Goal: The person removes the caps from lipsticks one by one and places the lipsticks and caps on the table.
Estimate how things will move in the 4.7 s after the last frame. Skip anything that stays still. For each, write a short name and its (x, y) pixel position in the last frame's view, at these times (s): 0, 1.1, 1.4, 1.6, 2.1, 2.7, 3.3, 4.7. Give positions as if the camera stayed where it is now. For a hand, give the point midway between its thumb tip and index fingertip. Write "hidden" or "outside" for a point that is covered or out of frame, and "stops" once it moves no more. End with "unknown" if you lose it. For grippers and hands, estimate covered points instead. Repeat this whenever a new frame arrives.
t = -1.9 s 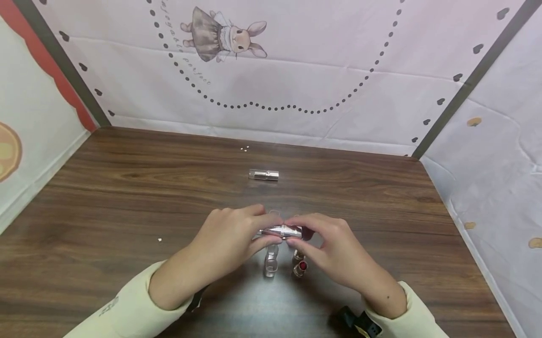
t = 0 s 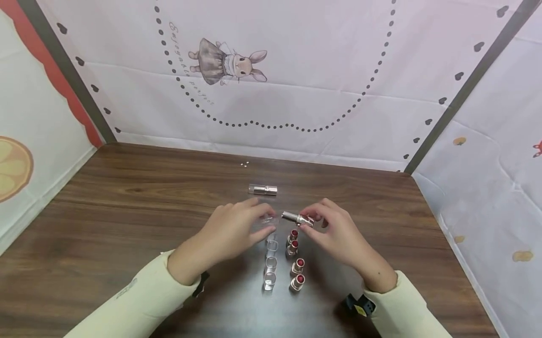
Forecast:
left hand: (264, 222) (263, 213) (264, 216) (264, 218) (265, 219) (261, 211) (258, 193) (251, 195)
right hand: (289, 221) (286, 222) (285, 225) (284, 226) (283, 226) (285, 227) (293, 233) (295, 218)

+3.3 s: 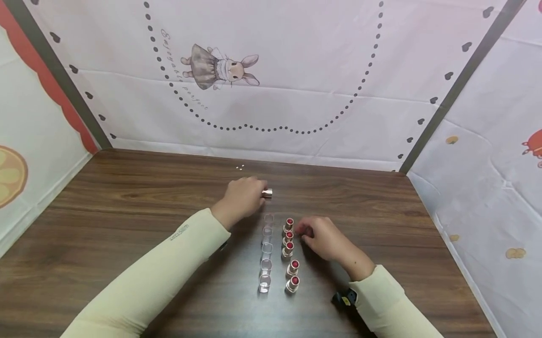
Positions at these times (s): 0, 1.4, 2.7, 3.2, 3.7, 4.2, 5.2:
silver lipstick tube: (266, 193) (262, 193) (273, 222) (275, 223) (273, 227) (272, 230) (272, 232)
clear plastic lipstick cap: hidden (254, 196) (261, 224) (262, 226) (260, 228) stops
left hand: (253, 195) (246, 197) (255, 226) (258, 228) (256, 229) (259, 232) (261, 233)
right hand: (288, 235) (289, 219) (272, 220) (274, 222) (268, 229) (264, 232) (265, 233)

